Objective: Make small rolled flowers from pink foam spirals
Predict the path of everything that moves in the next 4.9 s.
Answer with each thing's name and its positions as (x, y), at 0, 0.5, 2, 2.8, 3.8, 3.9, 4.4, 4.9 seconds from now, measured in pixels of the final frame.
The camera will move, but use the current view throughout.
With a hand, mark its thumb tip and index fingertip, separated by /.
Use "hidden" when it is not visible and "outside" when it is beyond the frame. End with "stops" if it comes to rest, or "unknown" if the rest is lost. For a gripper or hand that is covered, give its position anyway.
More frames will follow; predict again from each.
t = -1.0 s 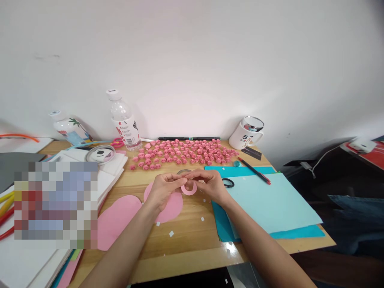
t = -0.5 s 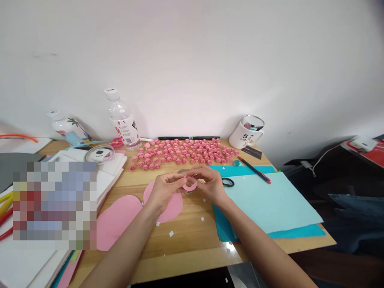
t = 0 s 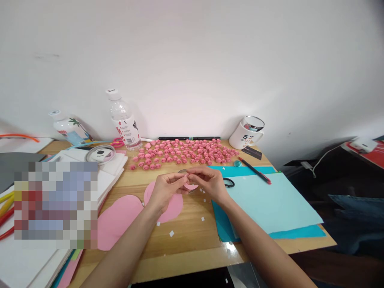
pink foam spiral flower: (190, 182) (190, 182) (184, 177) (187, 177) (189, 176) (188, 176) (188, 178) (187, 179)

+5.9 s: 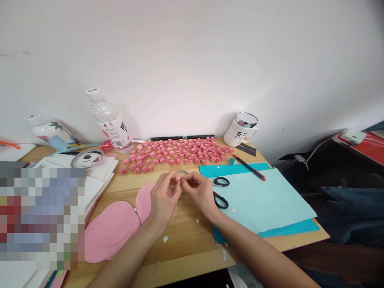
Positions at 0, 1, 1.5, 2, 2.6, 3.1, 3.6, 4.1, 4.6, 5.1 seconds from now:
left hand: (179, 183)/(180, 174) (178, 181)/(175, 171) (178, 182)/(180, 177) (181, 182)/(180, 177) (180, 180)/(180, 176) (180, 184)/(180, 171) (180, 181)/(177, 169) (180, 181)/(172, 166) (181, 182)/(172, 167) (181, 182)/(180, 177)

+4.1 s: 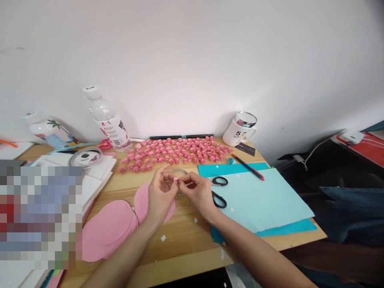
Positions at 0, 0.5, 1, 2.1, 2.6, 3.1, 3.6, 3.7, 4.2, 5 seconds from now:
pink foam spiral flower: (176, 180) (177, 179) (178, 179) (172, 171) (160, 167) (152, 166) (151, 165) (151, 165) (148, 167) (148, 167)
thin roll of white tape: (179, 181) (179, 181) (179, 181) (175, 185) (167, 185) (165, 184) (165, 183) stops
black-handled scissors: (214, 188) (214, 188) (214, 188) (214, 188) (214, 188) (211, 193) (215, 195) (217, 202) (175, 215) (172, 245)
left hand: (178, 180)/(171, 165) (179, 181)/(171, 166) (179, 181)/(179, 176) (169, 178)/(175, 170) (160, 173)/(161, 164) (152, 170)/(152, 161) (152, 170)/(151, 161) (152, 170)/(151, 160) (147, 170)/(145, 162) (148, 170)/(146, 161)
right hand: (179, 182)/(178, 185) (181, 180)/(180, 182) (179, 180)/(179, 182) (184, 186)/(181, 187) (179, 185)/(174, 180) (222, 196)/(210, 183) (219, 202)/(208, 182) (213, 217)/(201, 187) (176, 229)/(167, 203) (161, 279)/(157, 246)

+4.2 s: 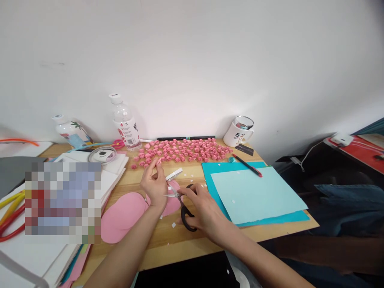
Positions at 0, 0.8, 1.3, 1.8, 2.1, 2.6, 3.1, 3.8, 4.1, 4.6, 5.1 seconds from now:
pink foam spiral flower: (160, 162) (160, 161) (161, 161) (163, 161) (162, 161) (161, 161) (161, 161) (161, 161) (162, 161) (162, 160) (170, 163)
black-handled scissors: (185, 202) (186, 220) (202, 213) (204, 215) (205, 210) (196, 188) (187, 186) (189, 186) (191, 187) (207, 176) (208, 183)
small snippet of white tape: hidden hidden hidden hidden hidden hidden hidden hidden (182, 171) (198, 162) (192, 180)
left hand: (160, 164)/(157, 158) (160, 164)/(158, 157) (161, 164)/(159, 157) (164, 164)/(163, 158) (163, 165)/(162, 158) (161, 164)/(160, 157) (161, 164)/(160, 158) (162, 165)/(161, 158) (161, 165)/(160, 158) (162, 166)/(162, 158) (171, 168)/(173, 161)
right hand: (185, 215)/(177, 193) (181, 240)/(173, 223) (227, 203)/(187, 216) (225, 205)/(193, 224) (214, 208)/(189, 209) (187, 200)/(191, 180) (179, 195)/(183, 186) (180, 195)/(188, 190) (183, 194)/(190, 193) (199, 185)/(199, 182) (215, 184)/(203, 181)

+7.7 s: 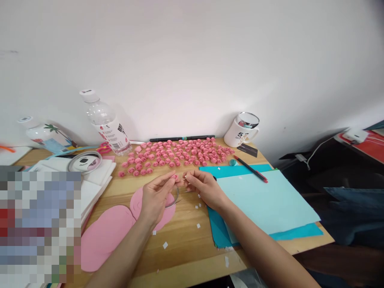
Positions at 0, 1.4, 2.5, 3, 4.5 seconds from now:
pink foam spiral flower: (176, 178) (184, 186) (183, 186) stops
small snippet of white tape: (184, 178) (186, 186) (184, 186) (185, 182) hidden
left hand: (176, 179)/(175, 173) (187, 188)/(189, 186) (183, 187)/(186, 184) (182, 185)/(181, 180) (182, 186)/(185, 183)
right hand: (187, 177)/(187, 184) (188, 187)/(188, 190) (186, 187)/(186, 180) (188, 179)/(191, 178) (184, 183)/(183, 187)

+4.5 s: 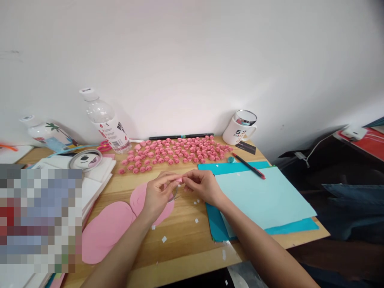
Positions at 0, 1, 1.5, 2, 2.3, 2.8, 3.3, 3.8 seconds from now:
pink foam spiral flower: (181, 179) (180, 180) (181, 180) (171, 174) (177, 177) stops
left hand: (180, 182)/(183, 179) (180, 182)/(182, 179) (179, 181)/(182, 177) (171, 176)/(171, 169) (175, 179)/(176, 173) (178, 180)/(179, 175) stops
right hand: (182, 180)/(181, 184) (184, 181)/(181, 184) (185, 180)/(182, 183) (194, 172)/(189, 175) (186, 178)/(183, 176) (186, 179)/(182, 182) (184, 179)/(184, 177) (182, 182)/(177, 179)

